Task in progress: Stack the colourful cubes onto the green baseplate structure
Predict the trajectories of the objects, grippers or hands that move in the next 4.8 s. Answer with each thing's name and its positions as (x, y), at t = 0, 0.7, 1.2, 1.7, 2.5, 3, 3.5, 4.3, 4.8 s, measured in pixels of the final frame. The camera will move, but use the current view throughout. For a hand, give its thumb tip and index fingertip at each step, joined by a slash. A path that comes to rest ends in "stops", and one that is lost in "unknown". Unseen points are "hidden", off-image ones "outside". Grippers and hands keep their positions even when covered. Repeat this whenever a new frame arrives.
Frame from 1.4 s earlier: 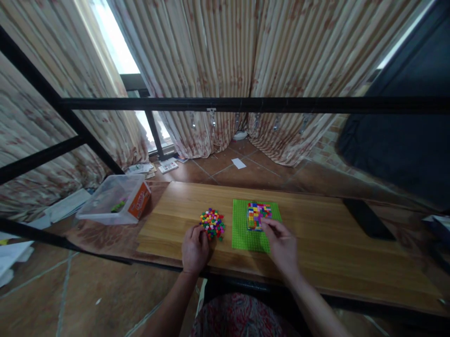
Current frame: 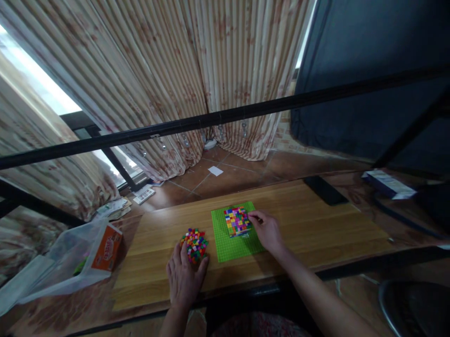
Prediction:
small building cube: hidden hidden hidden hidden hidden (210, 244) (232, 233) (248, 217) (247, 217)
right hand: (250, 216)/(247, 217) (245, 217)/(244, 217) (246, 214)/(246, 211) (244, 214)/(246, 210) (218, 243)/(211, 244) (210, 246)/(209, 248) (234, 234)/(231, 234) (247, 215)/(248, 216) (246, 216)/(248, 217)

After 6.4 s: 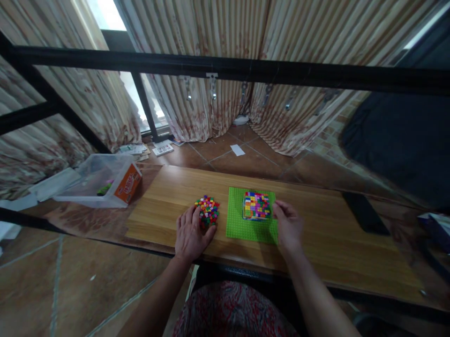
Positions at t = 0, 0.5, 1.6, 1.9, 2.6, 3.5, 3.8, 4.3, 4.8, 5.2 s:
small building cube: hidden hidden (260, 216) (272, 209) (268, 208) (268, 208) (271, 209) (269, 205) stops
left hand: (212, 226)/(201, 208) (207, 227)/(198, 207) (202, 224)/(197, 210) stops
right hand: (274, 204)/(275, 203) (226, 209)/(217, 205) (261, 219)/(258, 216) (273, 210)/(272, 209) (269, 208)/(270, 206) (268, 208)/(271, 207) (272, 209)/(273, 208) (270, 205)/(270, 207) (269, 204)/(268, 206) (267, 203)/(265, 205)

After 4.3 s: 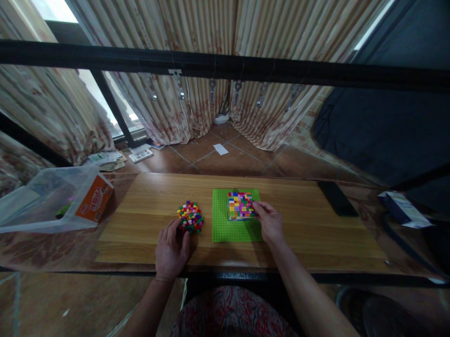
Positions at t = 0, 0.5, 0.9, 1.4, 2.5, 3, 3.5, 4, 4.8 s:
small building cube: hidden hidden hidden hidden (203, 227) (254, 211) (247, 206) (247, 206) (251, 206)
right hand: (253, 203)/(254, 205) (253, 203)/(252, 205) (250, 202)/(249, 204) (262, 204)/(258, 207) (208, 233)/(199, 230) (256, 212)/(255, 211) (248, 206)/(246, 207) (247, 207)/(246, 206) (250, 207)/(252, 205)

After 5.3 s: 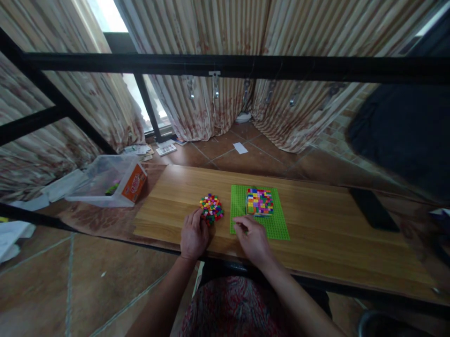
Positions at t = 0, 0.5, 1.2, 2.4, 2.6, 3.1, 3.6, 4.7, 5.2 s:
small building cube: hidden (220, 215) (227, 217) (267, 201) (270, 200) (268, 199) (266, 199) hidden hidden
small building cube: hidden hidden hidden hidden hidden hidden hidden (222, 213) (265, 201)
right hand: (237, 224)/(231, 222) (223, 217)/(217, 217) (232, 219)/(225, 220) (269, 202)/(265, 206) (273, 200)/(270, 204) (267, 199)/(270, 196) (266, 199)/(268, 197) (224, 214)/(221, 218) (268, 204)/(261, 203)

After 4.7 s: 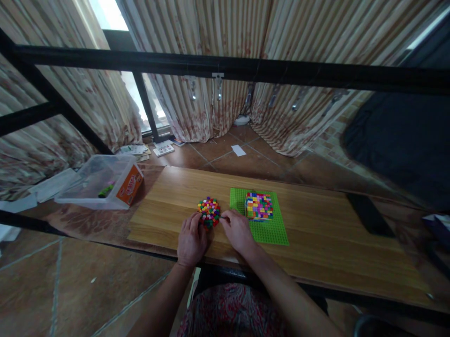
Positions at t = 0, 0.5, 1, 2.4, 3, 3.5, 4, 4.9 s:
small building cube: (220, 217) (265, 206) (261, 205) (264, 204) hidden hidden hidden hidden
small building cube: hidden hidden hidden hidden hidden hidden (232, 214) (260, 206)
right hand: (222, 218)/(219, 222) (267, 209)/(260, 208) (264, 207)/(259, 206) (266, 203)/(267, 198) (223, 219)/(215, 219) (207, 211)/(206, 212) (235, 216)/(228, 216) (262, 206)/(259, 207)

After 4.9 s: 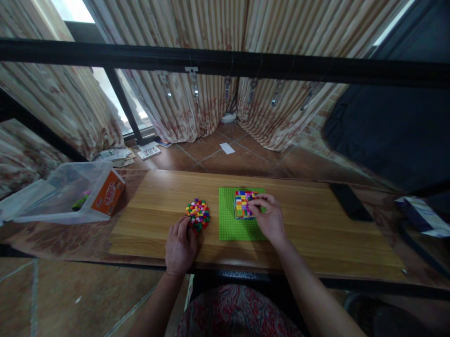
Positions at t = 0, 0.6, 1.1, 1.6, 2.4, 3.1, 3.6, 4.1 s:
small building cube: hidden hidden hidden hidden (203, 207) (245, 196) (244, 194) hidden
left hand: (191, 229)/(192, 218) (191, 229)/(191, 218) (208, 233)/(189, 211) (211, 222)/(197, 198) (209, 222)/(205, 206) (208, 218)/(204, 206) stops
right hand: (250, 204)/(248, 205) (249, 203)/(252, 203) (259, 206)/(255, 205) (207, 202)/(201, 204) (207, 206)/(202, 208) (249, 205)/(239, 198) (249, 205)/(238, 194) (254, 200)/(252, 193)

